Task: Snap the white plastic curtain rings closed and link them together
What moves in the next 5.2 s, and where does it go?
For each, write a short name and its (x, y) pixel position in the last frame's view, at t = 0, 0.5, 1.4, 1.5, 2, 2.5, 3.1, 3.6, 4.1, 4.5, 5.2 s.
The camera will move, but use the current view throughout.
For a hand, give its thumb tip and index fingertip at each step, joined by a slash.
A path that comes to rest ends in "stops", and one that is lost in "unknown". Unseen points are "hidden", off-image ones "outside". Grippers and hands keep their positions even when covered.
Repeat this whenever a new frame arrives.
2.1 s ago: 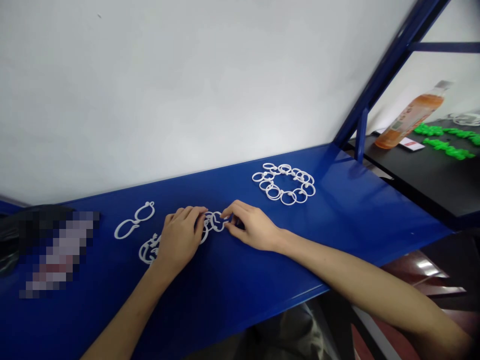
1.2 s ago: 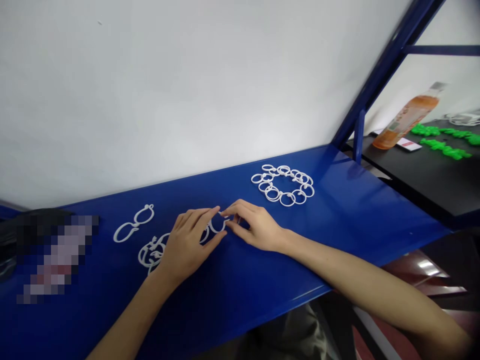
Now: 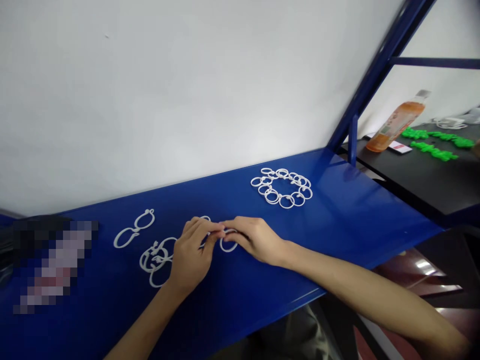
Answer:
white plastic curtain ring: (229, 241) (297, 188) hidden hidden hidden hidden hidden hidden hidden hidden hidden
white plastic curtain ring: hidden hidden (206, 235) (207, 231) (213, 232) (232, 214) (240, 209) (227, 226) (229, 243) (235, 250) (287, 187)
left hand: (221, 228)/(223, 233) (211, 226)/(212, 215) (214, 237)/(213, 225) (214, 236)/(214, 226) (215, 239)/(217, 222) (218, 234)/(218, 222) (215, 230)/(210, 218) (219, 229)/(219, 230) (222, 233)/(218, 237) (228, 239)/(226, 251) (214, 227)/(210, 216)
right hand: (227, 235)/(221, 234) (296, 185)/(295, 185) (292, 187)/(288, 188) (269, 203)/(263, 202) (222, 236)/(222, 229) (230, 226)/(231, 220) (232, 220)/(237, 202) (227, 228)/(225, 227) (229, 237)/(217, 237) (237, 240)/(225, 244) (286, 182)/(285, 185)

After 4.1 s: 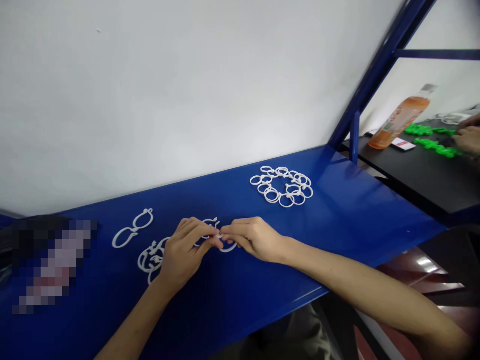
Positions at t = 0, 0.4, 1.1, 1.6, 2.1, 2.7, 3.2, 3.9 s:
white plastic curtain ring: (228, 243) (234, 251) (288, 186) (283, 195) hidden hidden hidden hidden
white plastic curtain ring: hidden hidden hidden hidden (207, 234) (214, 237) (233, 242) (236, 227)
white plastic curtain ring: (209, 227) (209, 227) (209, 228) (212, 232) (212, 227) (211, 222) (225, 230) (217, 234)
left hand: (221, 233)/(217, 237) (226, 239)/(225, 252) (213, 227)/(209, 215) (208, 224)/(206, 226) (205, 221)/(204, 223) (200, 217)/(197, 224) (217, 228)/(215, 231) (225, 236)/(223, 221)
right hand: (228, 237)/(216, 238) (236, 240)/(224, 244) (286, 181)/(286, 184) (284, 182)/(287, 183) (282, 188)/(279, 188) (271, 180)/(268, 177) (228, 224)/(228, 224) (240, 219)/(231, 221)

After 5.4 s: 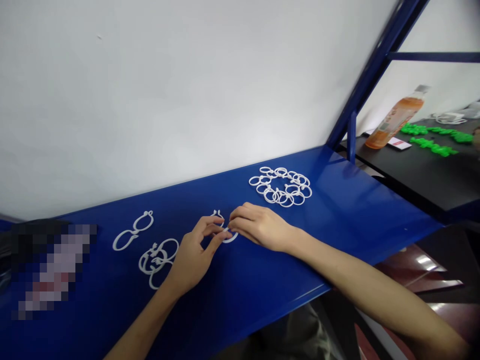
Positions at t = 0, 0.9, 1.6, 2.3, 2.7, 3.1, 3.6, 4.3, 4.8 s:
white plastic curtain ring: (229, 234) (266, 188) hidden hidden hidden hidden hidden hidden hidden
white plastic curtain ring: (215, 220) (221, 221) (232, 232) (233, 246) (230, 232) (224, 240) (285, 176) hidden hidden
white plastic curtain ring: (143, 222) (143, 222) (143, 222) (143, 222) (143, 222) (143, 222) (154, 220) (167, 218) (227, 234)
left hand: (225, 230)/(221, 222) (224, 227)/(218, 218) (223, 228)/(223, 219) (226, 239)/(219, 246) (227, 230)/(224, 225) (223, 228)/(226, 226) (165, 214)/(157, 211) (173, 216)/(174, 210) (220, 229)/(223, 219)
right hand: (234, 228)/(231, 229) (260, 185)/(258, 186) (233, 226)/(232, 227) (232, 239)/(231, 246) (231, 227)/(236, 229) (233, 236)/(225, 238) (283, 174)/(281, 176) (273, 175)/(273, 180) (231, 226)/(228, 227)

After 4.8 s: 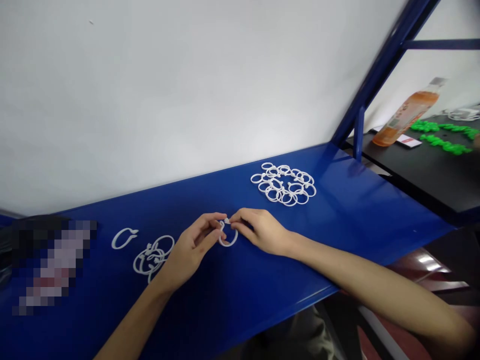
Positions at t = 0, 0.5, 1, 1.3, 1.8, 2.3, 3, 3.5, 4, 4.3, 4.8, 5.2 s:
white plastic curtain ring: (228, 234) (233, 249) (233, 256) (231, 231) (226, 234) (222, 238) (290, 180) hidden hidden hidden hidden hidden
white plastic curtain ring: (165, 246) (165, 246) (165, 246) (165, 246) (165, 246) (165, 246) (165, 246) (175, 238) (213, 232) (223, 232) (228, 253) (256, 198)
white plastic curtain ring: (159, 274) (159, 274) (159, 274) (159, 274) (159, 274) (159, 274) (159, 274) (169, 268) (171, 267) stops
left hand: (221, 229)/(224, 218) (229, 237)/(225, 228) (231, 243)/(227, 239) (232, 233)/(229, 237) (231, 240)/(225, 242) (222, 230)/(223, 230) (163, 235)/(168, 220) (177, 225)/(179, 225) (210, 223)/(208, 225) (215, 226)/(219, 227) (222, 234)/(222, 239) (193, 227)/(198, 220)
right hand: (233, 225)/(229, 227) (231, 240)/(231, 246) (236, 245)/(235, 254) (233, 225)/(233, 224) (235, 234)/(232, 233) (233, 237)/(236, 238) (290, 174)/(291, 177) (270, 178)/(272, 185) (225, 246)/(214, 235) (228, 235)/(225, 233) (231, 245)/(228, 253) (264, 192)/(252, 191)

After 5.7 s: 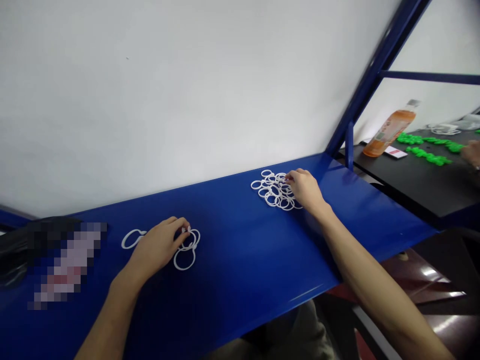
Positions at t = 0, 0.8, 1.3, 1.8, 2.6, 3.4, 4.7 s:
white plastic curtain ring: (191, 239) (237, 225) (237, 234) (237, 250) (281, 181) hidden hidden
white plastic curtain ring: (186, 241) (219, 240) (215, 236) (217, 232) (214, 235) (224, 233) (268, 186)
white plastic curtain ring: (185, 258) (185, 258) (185, 258) (185, 258) (185, 258) hidden (198, 250)
left hand: (189, 229)/(188, 232) (219, 230)/(222, 230) (225, 235)/(227, 225) (227, 239)/(230, 245) (208, 226)/(211, 219) (218, 225)/(216, 224) (202, 242)/(211, 233)
right hand: (289, 179)/(285, 180) (239, 218)/(232, 215) (235, 227)/(237, 228) (234, 244)/(235, 246) (279, 177)/(275, 175) (233, 230)/(232, 222) (266, 185)/(260, 185)

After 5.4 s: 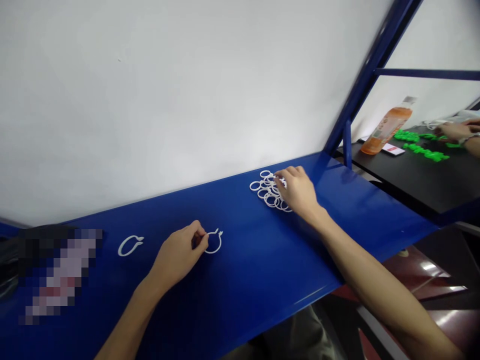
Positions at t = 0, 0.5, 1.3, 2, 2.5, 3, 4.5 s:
white plastic curtain ring: (212, 242) (235, 245) (230, 240) (234, 256) (279, 182) hidden hidden
white plastic curtain ring: (129, 245) (129, 245) (129, 245) (129, 245) (164, 241) (197, 237) (235, 251)
left hand: (207, 236)/(202, 242) (228, 241)/(221, 253) (223, 231)/(218, 239) (230, 243)/(222, 249) (169, 222)/(151, 220) (203, 236)/(208, 231) (226, 241)/(222, 248)
right hand: (275, 180)/(274, 179) (234, 234)/(229, 242) (226, 254)/(223, 232) (234, 246)/(229, 251) (273, 179)/(268, 174) (270, 180)/(268, 176) (234, 243)/(231, 246)

